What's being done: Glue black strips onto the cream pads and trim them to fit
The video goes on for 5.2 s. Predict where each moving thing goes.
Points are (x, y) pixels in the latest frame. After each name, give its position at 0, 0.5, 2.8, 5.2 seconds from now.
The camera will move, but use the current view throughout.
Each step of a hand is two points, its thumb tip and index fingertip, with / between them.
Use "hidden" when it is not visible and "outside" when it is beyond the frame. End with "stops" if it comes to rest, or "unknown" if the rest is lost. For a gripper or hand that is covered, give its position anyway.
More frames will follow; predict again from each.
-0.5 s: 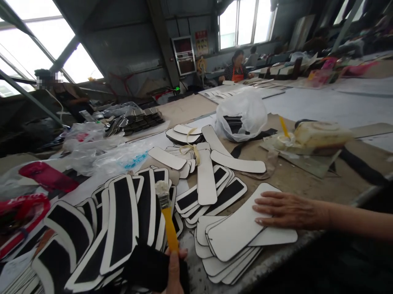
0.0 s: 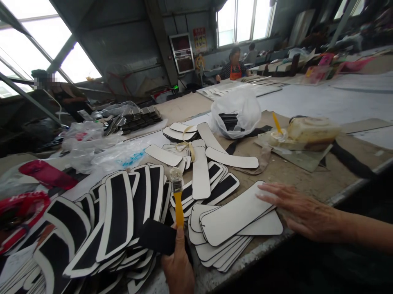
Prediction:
yellow-handled glue brush: hidden (196, 188) (182, 198) (186, 196)
black strip: hidden (179, 220) (172, 239) (175, 234)
single cream pad: (200, 173) (200, 173) (230, 175) (236, 212)
single cream pad: (232, 159) (232, 159) (232, 159) (236, 151)
single cream pad: (209, 137) (209, 137) (209, 137) (228, 137)
right hand: (281, 216)/(259, 197) (262, 189)/(258, 189) (248, 160)/(256, 168) (231, 139)/(232, 136)

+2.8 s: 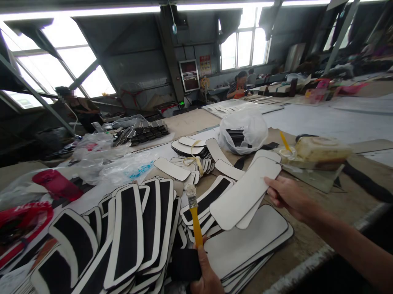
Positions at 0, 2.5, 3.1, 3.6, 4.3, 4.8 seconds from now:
single cream pad: (244, 193) (253, 235) hidden hidden hidden hidden
single cream pad: (232, 171) (244, 167) hidden hidden hidden hidden
single cream pad: (217, 152) (236, 153) (242, 237) (243, 245) (245, 239) (245, 236)
left hand: (202, 247)/(202, 241) (202, 244)/(203, 241) (200, 247)/(203, 240) (200, 248)/(203, 236) (203, 250)/(207, 240) (202, 246)/(209, 245)
right hand: (263, 178)/(272, 187) (241, 155)/(241, 152) (251, 229)/(241, 223) (267, 270)/(235, 226) (273, 203)/(262, 196) (269, 201)/(264, 200)

